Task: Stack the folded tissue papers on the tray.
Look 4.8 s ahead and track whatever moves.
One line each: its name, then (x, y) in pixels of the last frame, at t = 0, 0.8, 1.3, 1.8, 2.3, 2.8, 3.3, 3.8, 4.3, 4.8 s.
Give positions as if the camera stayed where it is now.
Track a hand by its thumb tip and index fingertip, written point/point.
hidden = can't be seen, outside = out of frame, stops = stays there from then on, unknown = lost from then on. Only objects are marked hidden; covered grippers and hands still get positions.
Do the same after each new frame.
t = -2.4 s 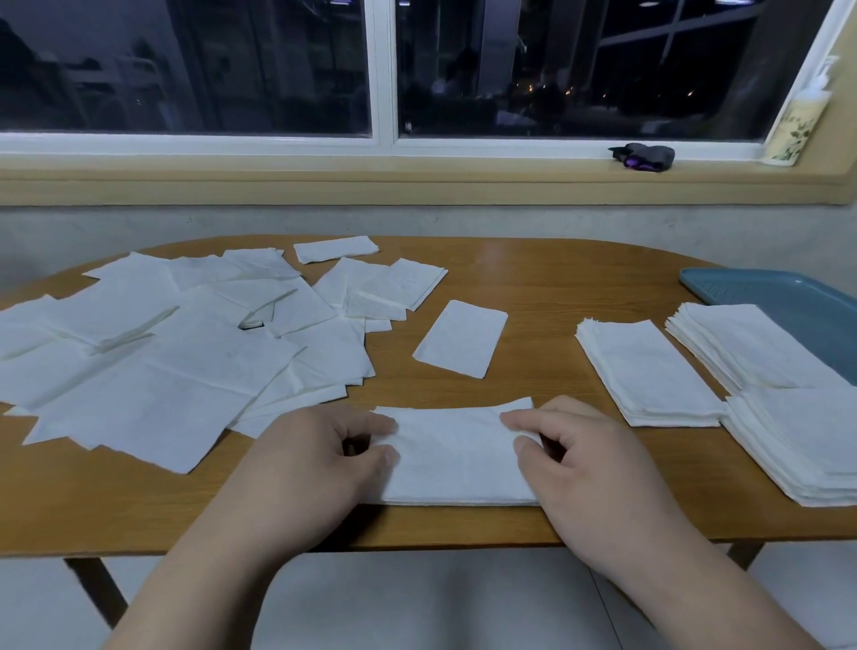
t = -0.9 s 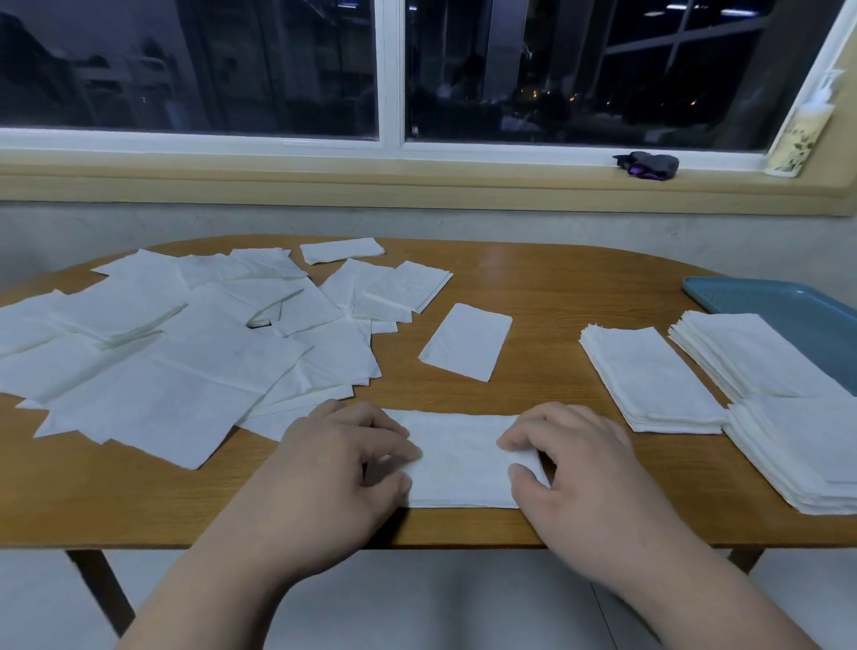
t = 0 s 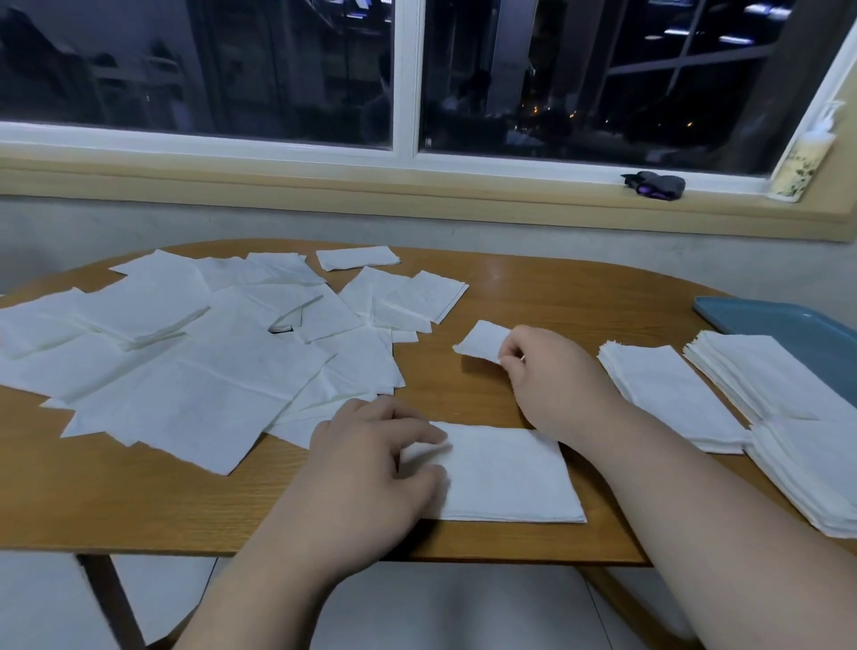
stack of folded white tissues: (490, 474) (542, 511) (542, 511) (542, 511) (518, 480) (512, 477) (500, 475) (481, 478) (465, 467) (465, 467)
folded white tissue: (487, 342) (526, 439) (508, 451) (494, 465) (490, 469) (492, 470) (491, 470) (483, 473) (465, 464) (465, 464)
left hand: (444, 459)/(454, 431) (469, 426)/(465, 340) (447, 428)/(471, 429) (436, 439)/(442, 435) (431, 456)/(449, 450) (433, 467)/(457, 477) (436, 469)/(457, 461) (423, 442)/(441, 441) (375, 389)/(388, 392) (370, 386)/(385, 391)
right hand: (512, 349)/(504, 363) (586, 412)/(602, 352) (557, 437)/(537, 419) (550, 456)/(520, 435) (546, 457)/(515, 429) (548, 463)/(513, 450) (550, 462)/(516, 451) (525, 394)/(499, 392) (423, 315)/(422, 305) (442, 304)/(437, 310)

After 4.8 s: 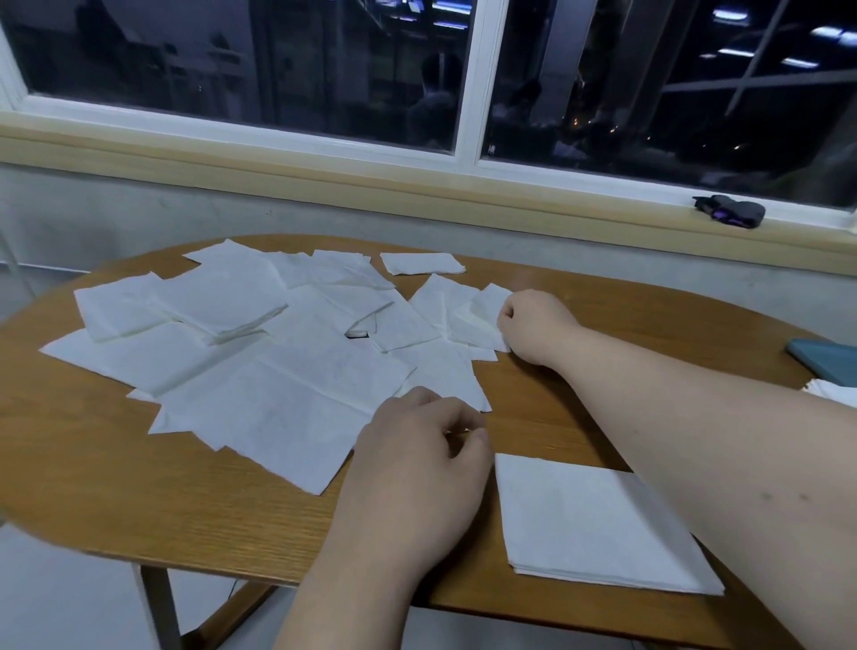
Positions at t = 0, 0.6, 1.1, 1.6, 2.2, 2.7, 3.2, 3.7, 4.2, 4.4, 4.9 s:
stack of folded white tissues: (599, 524) (599, 524) (599, 524) (599, 524) (599, 524) (599, 524) (599, 524) (599, 524) (599, 524) (599, 524) (618, 547)
creased white tissue: (493, 311) (593, 333) (753, 544) (738, 600) (774, 589) (829, 587) (790, 599) (802, 573) (642, 483) (623, 497) (597, 515)
left hand: (479, 414)/(492, 420) (509, 381)/(470, 331) (648, 458)/(637, 368) (662, 546)/(644, 476) outside (748, 562)/(780, 476) outside/(764, 609) (723, 525)/(742, 490) (569, 459)/(587, 369) (565, 483)/(593, 477) (549, 508)/(568, 493)
right hand: (522, 322)/(519, 329) (654, 300)/(640, 315) (853, 443)/(824, 462) outside/(789, 611) outside outside outside/(810, 645) (845, 566)/outside (699, 474)/(734, 388) (695, 498)/(656, 466) (667, 517)/(630, 494)

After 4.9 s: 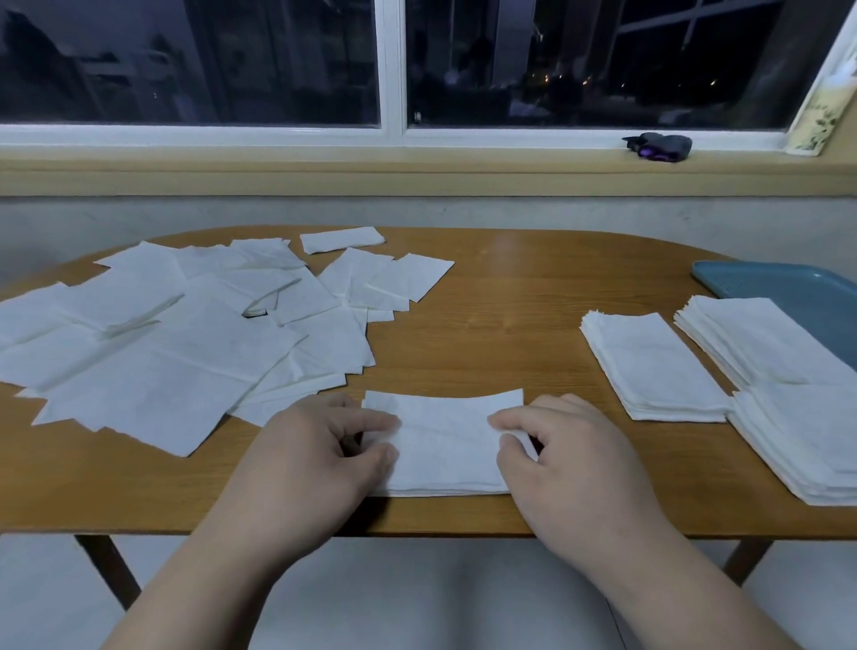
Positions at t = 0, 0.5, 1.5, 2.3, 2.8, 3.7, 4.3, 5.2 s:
stack of folded white tissues: (442, 462) (442, 452) (659, 585) (687, 344) (637, 362) (653, 350) stops
creased white tissue: (442, 440) (439, 446) (644, 574) (695, 338) (649, 355) hidden hidden hidden
folded white tissue: (414, 276) (414, 276) (414, 276) (414, 276) (414, 276) (411, 276) (458, 361) (473, 467)
left hand: (392, 439)/(408, 423) (395, 445)/(410, 438) (585, 568)/(650, 553) (660, 330)/(665, 284) (628, 359)/(619, 325) (374, 365)/(374, 351) (409, 413)/(414, 388) (443, 538)/(452, 502)
right hand: (507, 433)/(482, 419) (512, 442)/(465, 413) (652, 550)/(632, 479) (737, 344)/(697, 290) (701, 352)/(657, 337) (415, 304)/(407, 307) (500, 375)/(481, 384) (534, 485)/(536, 509)

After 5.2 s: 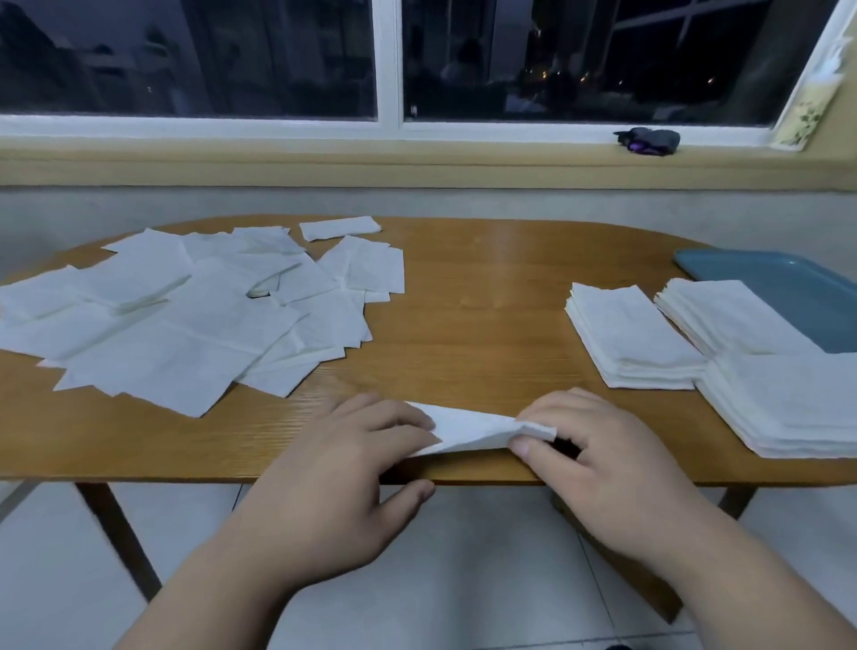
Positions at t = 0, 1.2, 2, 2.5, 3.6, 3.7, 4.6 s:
folded white tissue: (462, 429) (461, 435) (411, 409) (411, 413) (418, 441) stops
folded white tissue: (378, 267) (378, 267) (374, 275) (397, 287) (417, 387) (400, 392) (422, 380)
left hand: (432, 482)/(441, 453) (418, 439)/(426, 431) (362, 412)/(370, 397) (360, 411)/(373, 398) (366, 375)/(386, 343) (374, 386)/(401, 370) (349, 377)/(373, 355)
right hand: (514, 437)/(517, 460) (513, 418)/(504, 420) (389, 289)/(391, 282) (434, 291)/(429, 300) (496, 400)/(464, 337) (478, 385)/(468, 329) (486, 373)/(471, 318)

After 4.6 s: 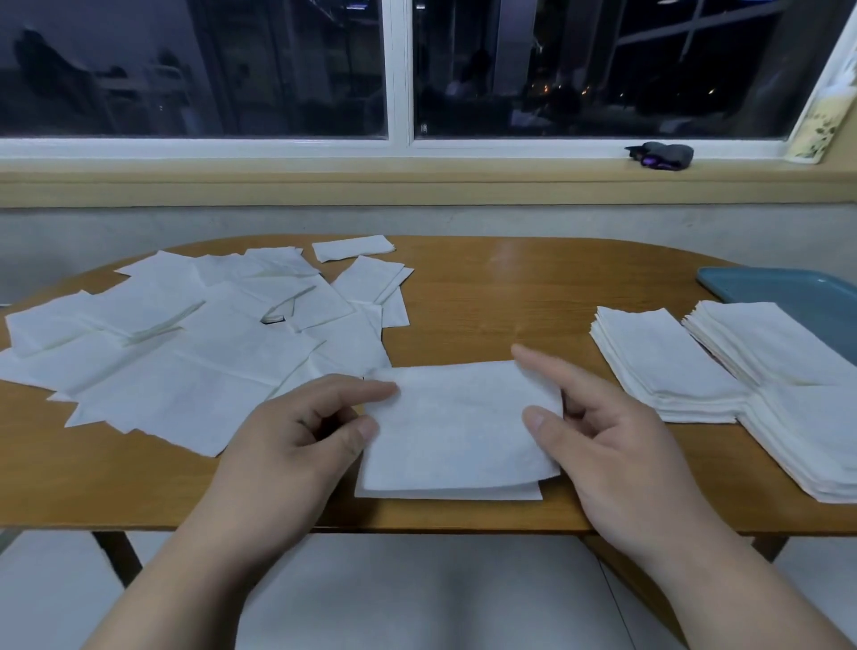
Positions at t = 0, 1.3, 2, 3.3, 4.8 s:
folded white tissue: (458, 426) (445, 448) (451, 453) (336, 430) (514, 484)
folded white tissue: (368, 279) (368, 279) (368, 279) (362, 281) (521, 412)
left hand: (375, 417)/(402, 396) (366, 431)/(400, 398) (372, 458)/(415, 437) (342, 450)/(372, 433) (439, 461)/(451, 413)
right hand: (521, 413)/(506, 356) (506, 436)/(479, 416) (508, 434)/(489, 415) (371, 295)/(374, 300) (607, 396)/(591, 400)

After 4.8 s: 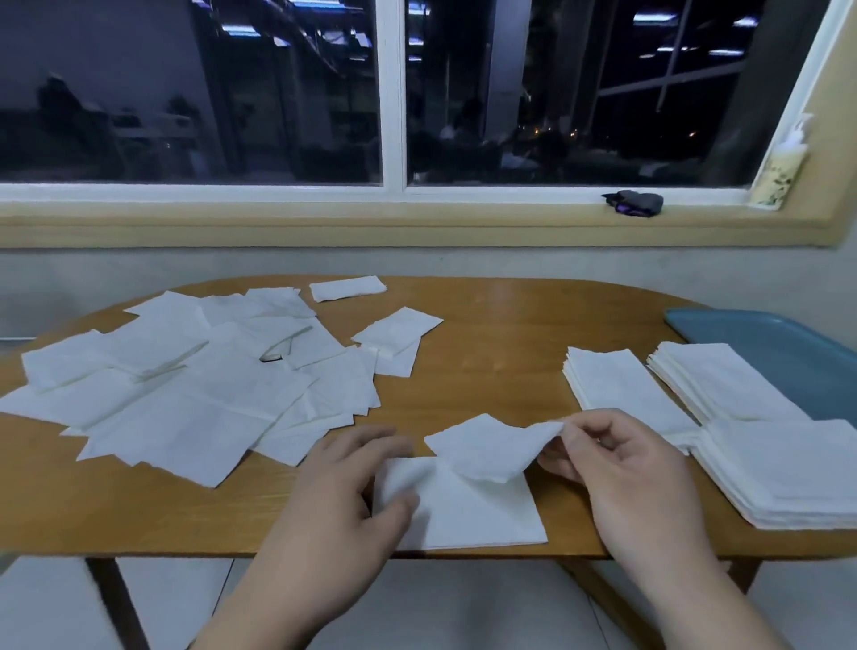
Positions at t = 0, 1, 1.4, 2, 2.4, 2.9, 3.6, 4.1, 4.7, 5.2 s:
folded white tissue: (491, 446) (479, 436) (459, 456) (450, 494) (453, 497) (451, 497) (407, 481) (415, 484) (450, 496) (449, 496)
folded white tissue: (398, 328) (398, 328) (398, 328) (398, 328) (398, 328) (398, 328) (379, 329) (426, 342) (466, 351) (467, 347)
folded white tissue: (395, 359) (395, 359) (395, 359) (395, 359) (395, 359) (395, 359) (395, 359) (410, 372) (456, 390) (456, 390)
left hand: (416, 492)/(426, 447) (422, 450)/(419, 457) (388, 440)/(393, 375) (388, 489)/(401, 483) (390, 497)/(404, 487) (391, 510)/(409, 501) (355, 496)/(380, 476) (352, 498)/(385, 480) (397, 498)/(418, 494) (401, 486)/(419, 485)
right hand: (565, 432)/(550, 436) (537, 425)/(531, 413) (520, 439)/(530, 374) (510, 475)/(492, 474) (520, 478)/(502, 489) (501, 443)/(486, 448) (388, 346)/(388, 346) (446, 356)/(443, 367) (488, 375)/(489, 390) (507, 358)/(507, 376)

